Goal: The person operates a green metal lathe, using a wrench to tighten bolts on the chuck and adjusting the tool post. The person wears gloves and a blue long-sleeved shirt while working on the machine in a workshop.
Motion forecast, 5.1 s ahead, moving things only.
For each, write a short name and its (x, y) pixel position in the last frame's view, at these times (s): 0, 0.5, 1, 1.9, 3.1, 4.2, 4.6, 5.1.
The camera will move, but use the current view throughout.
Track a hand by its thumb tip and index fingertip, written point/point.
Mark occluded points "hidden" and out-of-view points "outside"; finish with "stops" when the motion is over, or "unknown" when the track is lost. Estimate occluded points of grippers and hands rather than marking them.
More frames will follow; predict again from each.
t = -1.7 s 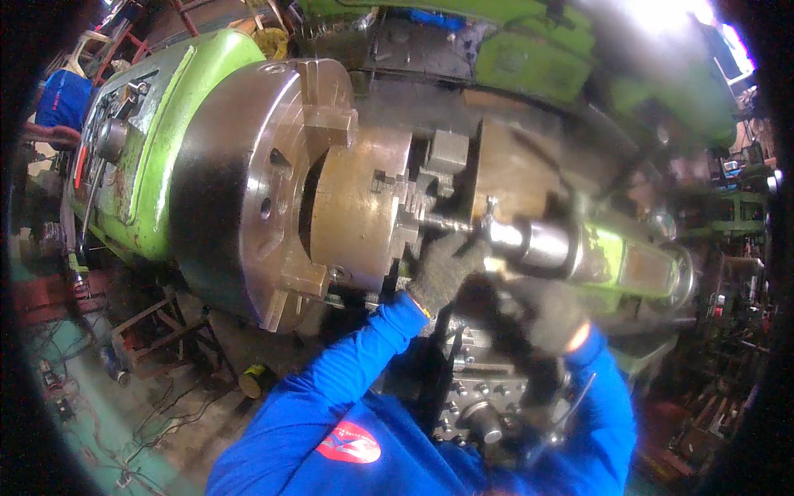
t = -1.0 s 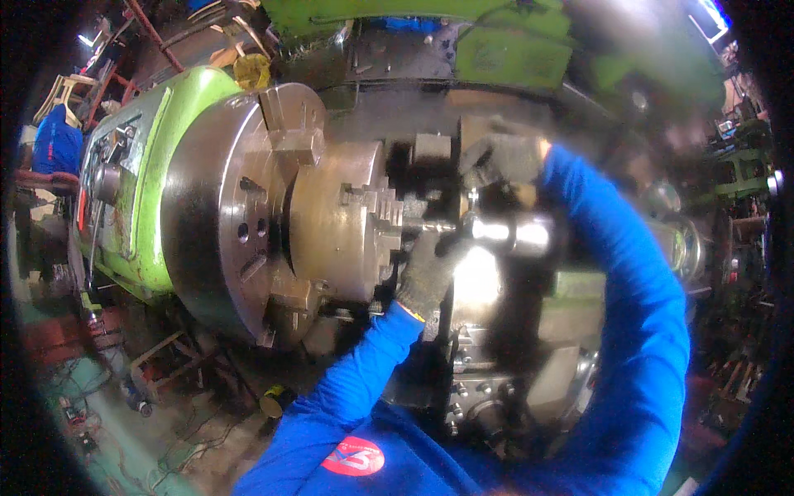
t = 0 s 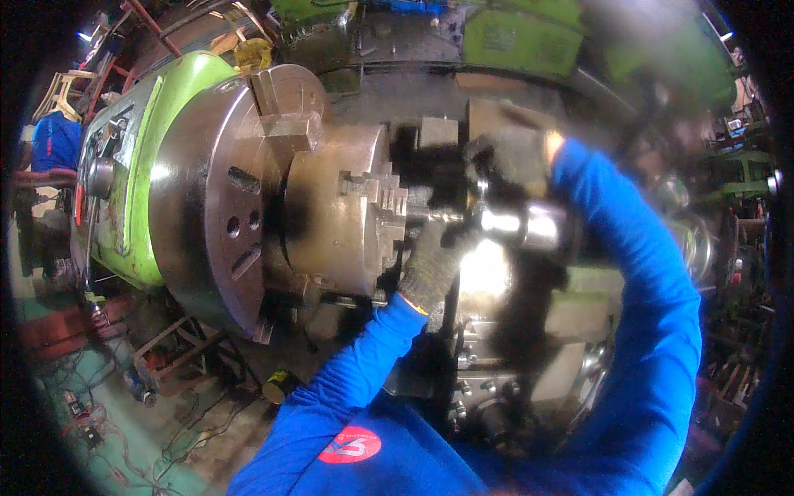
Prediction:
silver metal wrench: (474, 171) (474, 170) (482, 187) (480, 178) (481, 177) (579, 173) (553, 136) (540, 122)
left hand: (478, 237)/(467, 232) (481, 236)/(464, 229) (480, 236)/(466, 231) (476, 235)/(475, 235) (477, 238)/(466, 237) (485, 239)/(478, 212) stops
right hand: (497, 180)/(474, 175) (486, 166)/(481, 165) (490, 164)/(479, 155) (472, 158)/(479, 159) (474, 157)/(475, 150) (507, 252)/(512, 216) (518, 231)/(510, 210) (504, 227)/(504, 206)

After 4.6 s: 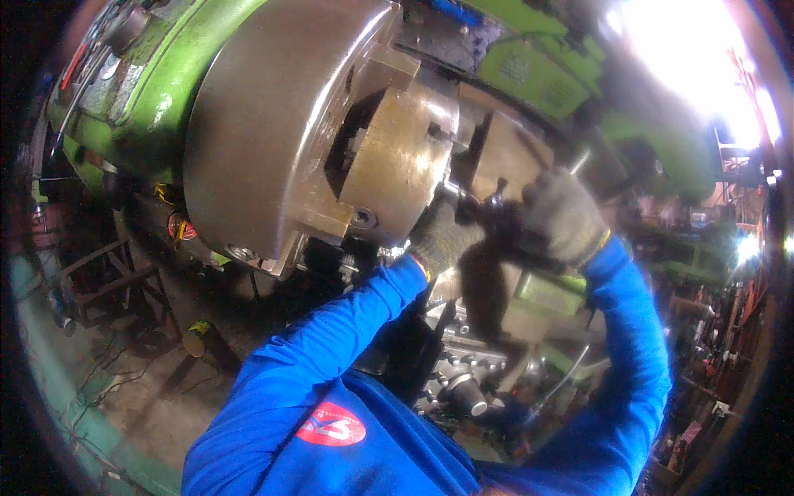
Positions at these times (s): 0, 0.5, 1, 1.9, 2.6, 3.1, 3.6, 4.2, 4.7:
silver metal wrench: (576, 165) (569, 151) (539, 200) (531, 194) (519, 194) stops
left hand: (479, 228)/(475, 207) (481, 216)/(476, 209) (466, 220)/(469, 210) (468, 230)/(467, 209) (461, 228)/(460, 207) (453, 227)/(452, 206) (462, 230)/(460, 207) (453, 233)/(456, 206) (454, 228)/(458, 204)
right hand: (525, 227)/(523, 209) (513, 221)/(517, 204) (504, 234)/(505, 195) (519, 226)/(511, 207) (504, 221)/(506, 205) (497, 228)/(503, 209) (498, 223)/(506, 208) (505, 224)/(499, 202) (498, 223)/(504, 207)

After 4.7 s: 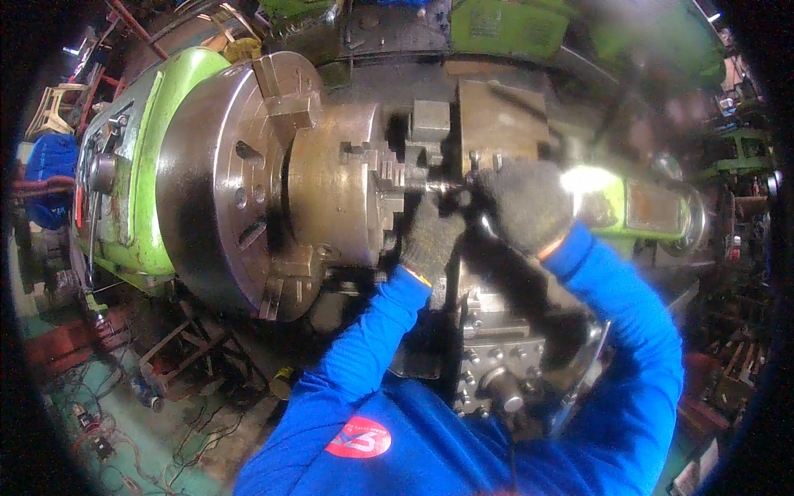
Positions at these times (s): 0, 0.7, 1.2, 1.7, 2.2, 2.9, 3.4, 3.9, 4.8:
silver metal wrench: (498, 165) (501, 166) (498, 172) (500, 167) (492, 172) hidden hidden (449, 258) (490, 235)
left hand: (458, 217)/(456, 192) (461, 217)/(458, 194) (460, 220)/(453, 193) (459, 217)/(450, 194) (461, 218)/(452, 192) (443, 243)/(439, 231) (465, 270)/(467, 257) (428, 256)/(429, 243) (477, 202)/(479, 188)
right hand: (490, 200)/(490, 180) (491, 197)/(492, 180) (492, 201)/(491, 187) (497, 195)/(489, 178) (494, 198)/(492, 182) (537, 250)/(524, 224) (472, 285)/(461, 261) (487, 282)/(480, 273) (498, 248)/(490, 248)

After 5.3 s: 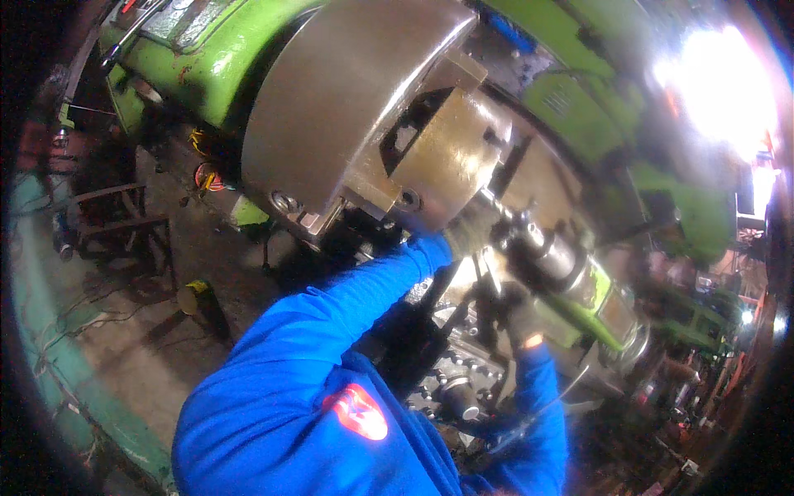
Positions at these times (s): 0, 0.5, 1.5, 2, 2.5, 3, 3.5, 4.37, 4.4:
silver metal wrench: (493, 270) (494, 272) (482, 253) (488, 251) (486, 247) (501, 251) (492, 258) (589, 234) (589, 232)
left hand: (491, 225)/(490, 223) (503, 231)/(498, 231) (483, 220)/(487, 207) (489, 221)/(492, 211) (481, 228)/(490, 214) (492, 226)/(493, 217) (478, 227)/(474, 225) (480, 218)/(475, 209) (482, 217)/(476, 209)
right hand: (499, 294)/(497, 290) (500, 298)/(497, 295) (470, 280)/(463, 269) (478, 270)/(471, 269) (468, 268)/(468, 259) (502, 261)/(501, 259) (501, 281)/(504, 274) (587, 259)/(597, 259) (587, 256)/(597, 257)

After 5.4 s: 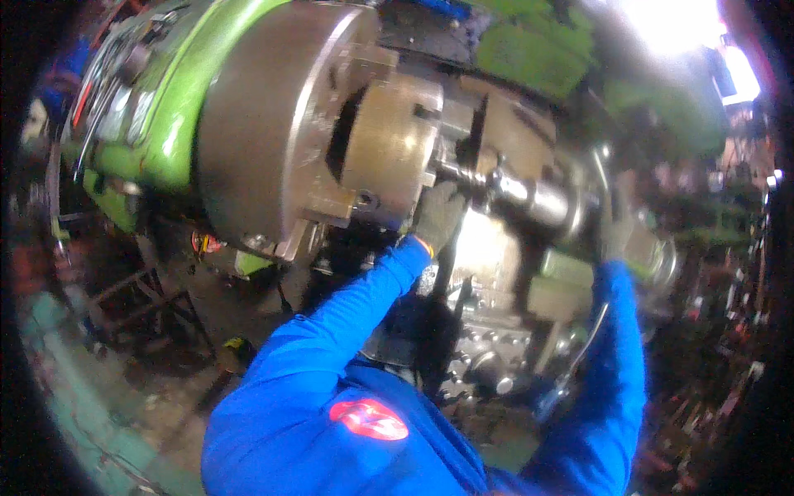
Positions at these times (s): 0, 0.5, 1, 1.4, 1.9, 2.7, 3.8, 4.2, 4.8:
silver metal wrench: (602, 171) (500, 242) (472, 230) (462, 226) (481, 218) (469, 221) (478, 214) (460, 206) (477, 220)
left hand: (462, 202)/(463, 201) (479, 214)/(481, 218) (477, 197)/(482, 187) (468, 204)/(474, 193) (467, 205)/(469, 194) (452, 213)/(454, 202) (469, 196)/(479, 183) (454, 184)/(457, 175) (466, 203)/(469, 193)
right hand: (607, 192)/(612, 184) (518, 263)/(514, 252) (470, 252)/(465, 251) (457, 247)/(451, 249) (483, 252)/(474, 242) (457, 246)/(449, 249) (463, 240)/(463, 240) (447, 216)/(447, 226) (460, 246)/(455, 250)

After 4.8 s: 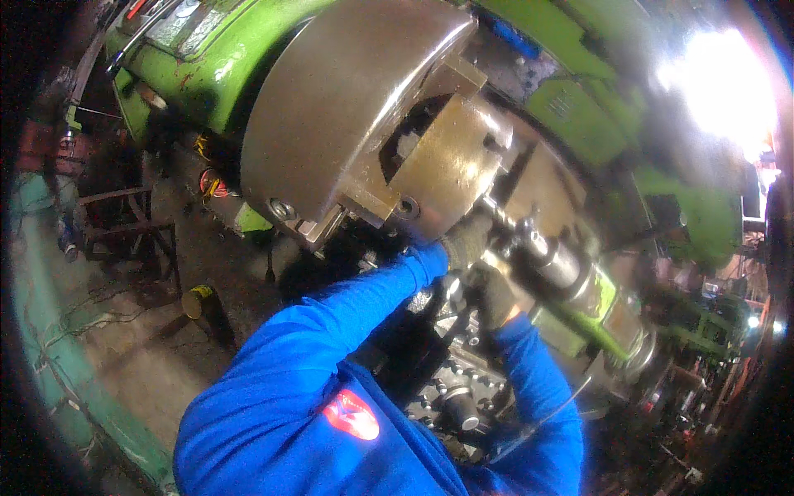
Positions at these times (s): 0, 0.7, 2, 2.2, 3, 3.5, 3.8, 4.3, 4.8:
silver metal wrench: (489, 258) (487, 258) (501, 256) (512, 259) (506, 264) (487, 256) (480, 257) (496, 254) (498, 252)
left hand: (484, 238)/(490, 229) (490, 237)/(499, 228) (505, 228)/(512, 228) (509, 225)/(511, 231) (499, 236)/(511, 229) (498, 240)/(502, 233) (500, 240)/(505, 234) (500, 239)/(511, 226) (502, 239)/(511, 237)
right hand: (465, 277)/(458, 278) (469, 278)/(463, 275) (504, 274)/(498, 266) (510, 277)/(510, 267) (505, 277)/(503, 268) (471, 273)/(470, 271) (464, 269)/(462, 270) (479, 278)/(478, 269) (475, 287)/(476, 281)

